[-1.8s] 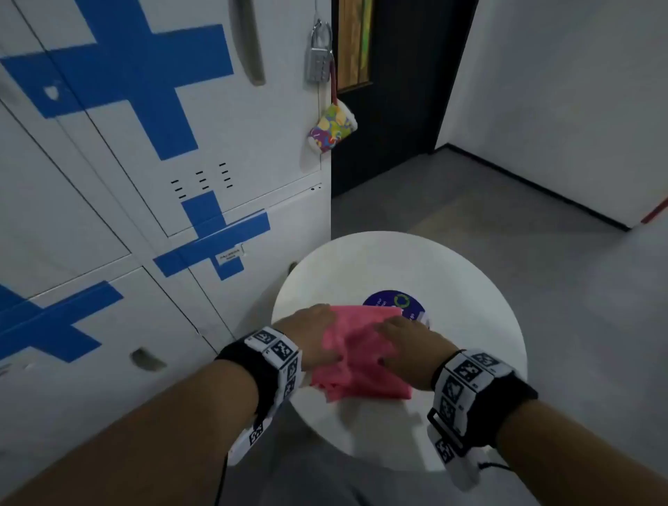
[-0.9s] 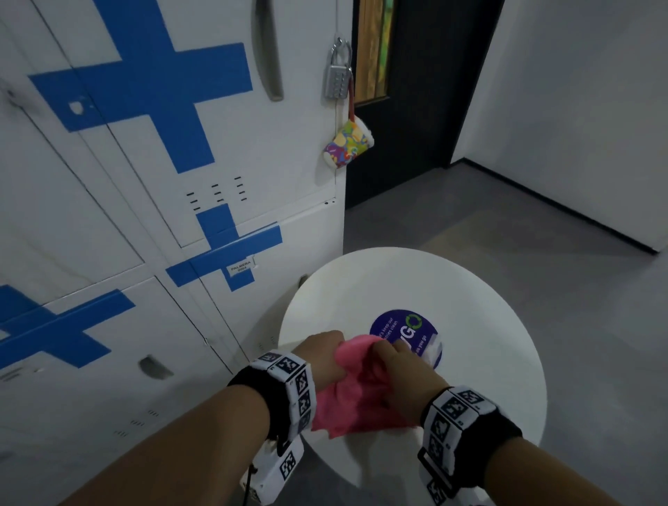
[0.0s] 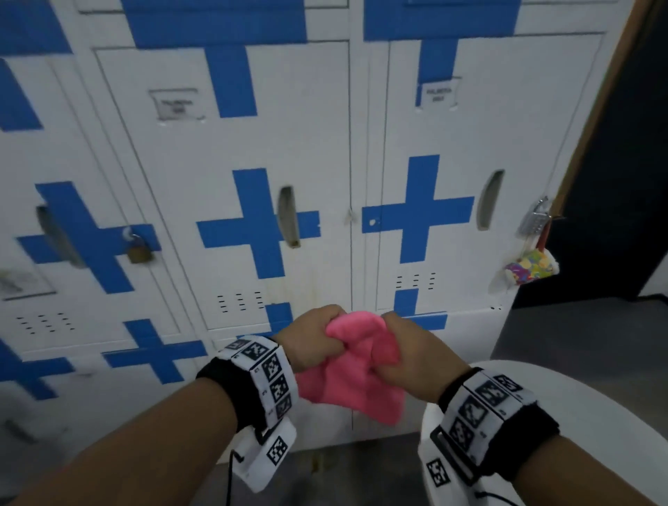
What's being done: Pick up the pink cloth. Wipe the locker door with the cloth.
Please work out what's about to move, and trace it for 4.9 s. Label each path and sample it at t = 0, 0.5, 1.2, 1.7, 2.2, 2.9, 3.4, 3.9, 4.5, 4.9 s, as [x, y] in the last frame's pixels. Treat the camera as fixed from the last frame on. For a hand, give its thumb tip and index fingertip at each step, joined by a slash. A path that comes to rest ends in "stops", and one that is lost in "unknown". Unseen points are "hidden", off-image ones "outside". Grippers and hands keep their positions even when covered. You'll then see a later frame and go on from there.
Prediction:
pink cloth: [355, 367] [301, 314] [304, 272] [332, 212] [339, 179] [323, 148] [316, 159] [311, 189] [311, 146] [303, 158]
left hand: [341, 346]/[349, 331] [280, 297]/[296, 287] [291, 250]/[290, 244] [240, 202]/[230, 162] [252, 194]/[225, 142] [257, 196]/[220, 142] [256, 195]/[220, 141] [256, 196]/[221, 142] stops
right hand: [369, 361]/[372, 340] [322, 282]/[327, 287] [337, 221]/[324, 230] [325, 166]/[338, 164] [330, 186]/[329, 139] [288, 178]/[306, 121] [286, 183]/[298, 135] [288, 212]/[305, 166] [285, 175]/[299, 121] [297, 191]/[279, 137]

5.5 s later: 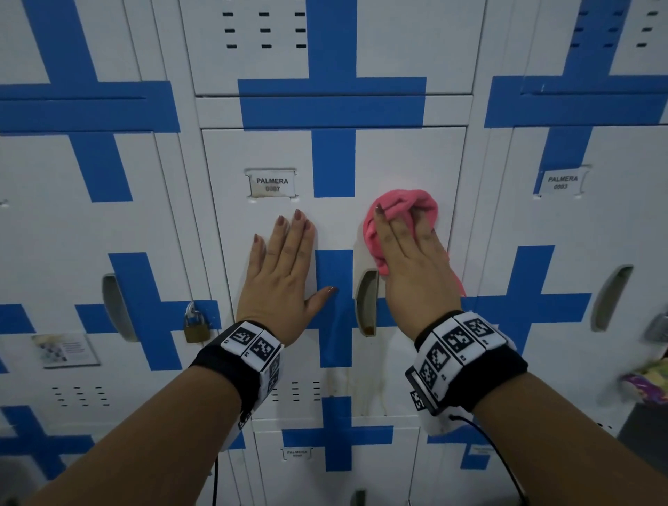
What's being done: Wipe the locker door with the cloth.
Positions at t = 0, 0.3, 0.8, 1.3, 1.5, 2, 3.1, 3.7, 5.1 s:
pink cloth: [404, 234] [371, 247] [398, 232] [354, 253] [368, 268] [366, 259] [369, 295] [389, 277] [408, 274]
left hand: [332, 284]/[305, 224] [324, 287]/[300, 230] [314, 288]/[294, 234] [304, 290]/[296, 236] stops
right hand: [391, 269]/[382, 211] [361, 281]/[348, 225] [384, 267]/[382, 206] [347, 286]/[327, 231] [362, 302]/[344, 247] [334, 290]/[335, 238] [372, 335]/[344, 279] [381, 311]/[379, 257] [391, 305]/[403, 257]

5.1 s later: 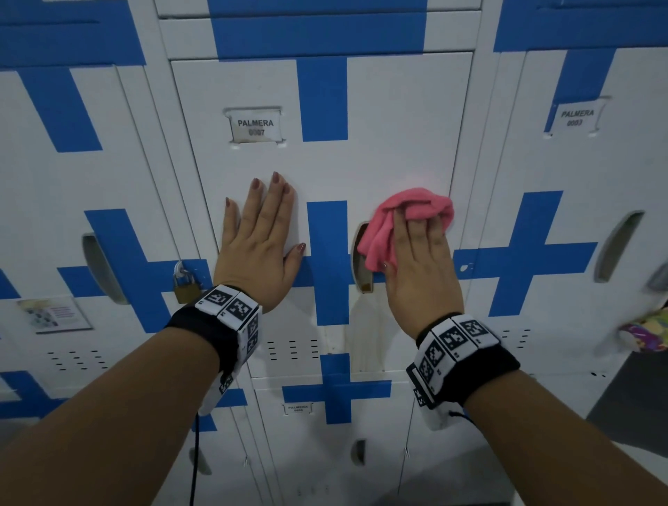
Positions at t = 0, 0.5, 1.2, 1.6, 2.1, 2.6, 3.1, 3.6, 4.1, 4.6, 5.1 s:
pink cloth: [406, 226] [399, 277] [407, 203] [400, 246] [395, 312] [397, 232] [349, 178] [326, 199] [299, 209] [294, 223] [294, 242]
left hand: [298, 242]/[283, 187] [298, 241]/[283, 186] [299, 240]/[284, 187] [299, 241]/[282, 186] [299, 241]/[282, 187] [298, 241]/[283, 186] [328, 230]/[322, 179] [329, 235]/[326, 198] [315, 229]/[310, 192] [314, 256]/[320, 213] [312, 277]/[326, 230]
right hand: [389, 260]/[401, 208] [399, 318]/[381, 264] [392, 240]/[405, 180] [405, 286]/[388, 231] [402, 364]/[381, 304] [396, 272]/[393, 207] [333, 208]/[351, 147] [402, 211]/[397, 170] [402, 227]/[405, 174] [397, 232]/[399, 178] [398, 232]/[400, 178]

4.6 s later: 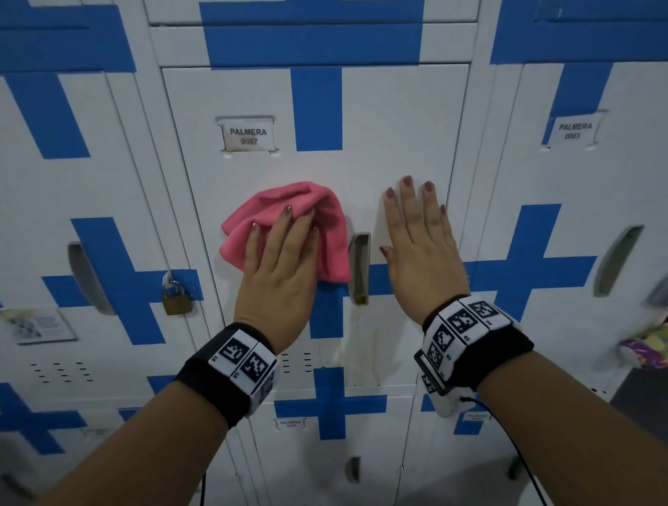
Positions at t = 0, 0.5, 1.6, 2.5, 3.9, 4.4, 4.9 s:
pink cloth: [287, 234] [287, 253] [306, 319] [295, 323] [322, 341] [321, 344] [326, 352]
left hand: [307, 268]/[314, 223] [305, 288]/[320, 241] [328, 341]/[331, 280] [318, 335]/[318, 280] [327, 364]/[358, 323] [331, 359]/[356, 311] [327, 368]/[366, 331]
right hand: [393, 243]/[395, 189] [394, 243]/[396, 189] [394, 248]/[395, 196] [400, 259]/[392, 208] [399, 283]/[388, 234] stops

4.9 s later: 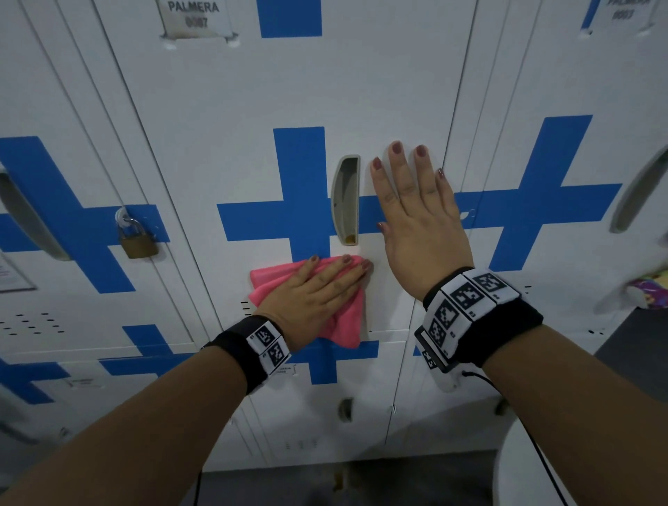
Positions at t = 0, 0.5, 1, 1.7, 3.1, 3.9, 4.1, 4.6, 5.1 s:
pink cloth: [313, 297] [308, 305] [333, 301] [298, 280] [342, 286] [351, 305] [352, 312] [313, 335] [315, 302]
left hand: [315, 314]/[356, 274] [302, 326]/[354, 282] [328, 320]/[379, 280] [318, 288]/[330, 251] [334, 310]/[381, 281] [344, 329]/[383, 303] [340, 340]/[379, 313] [290, 363]/[341, 331] [312, 329]/[352, 295]
right hand: [393, 218]/[382, 158] [392, 217]/[383, 158] [390, 218]/[382, 158] [389, 219]/[383, 158] [392, 220]/[382, 157] [400, 224]/[382, 163] [401, 237]/[384, 180] stops

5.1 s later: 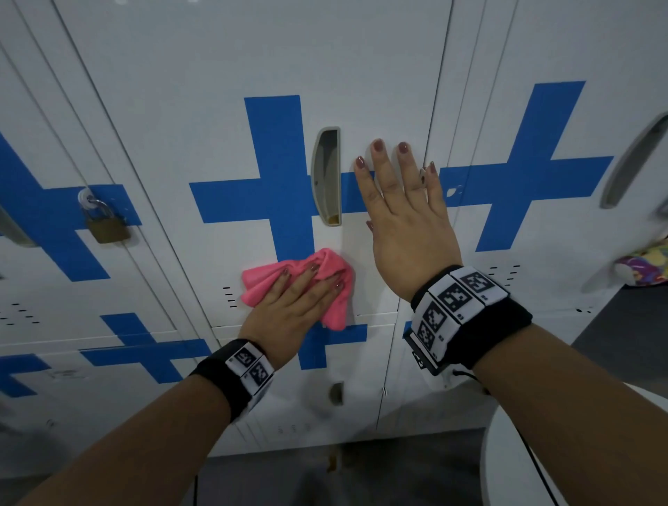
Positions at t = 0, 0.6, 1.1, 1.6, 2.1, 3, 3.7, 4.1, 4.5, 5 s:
pink cloth: [301, 286] [337, 307] [280, 317] [296, 276] [269, 197] [302, 199] [296, 176] [293, 185] [294, 193] [299, 178]
left hand: [298, 313]/[338, 278] [329, 334]/[373, 311] [260, 351]/[316, 312] [294, 308]/[336, 267] [301, 227]/[288, 164] [330, 216]/[306, 162] [337, 196]/[331, 153] [337, 207]/[334, 166] [333, 218]/[332, 173] [333, 199]/[324, 146]

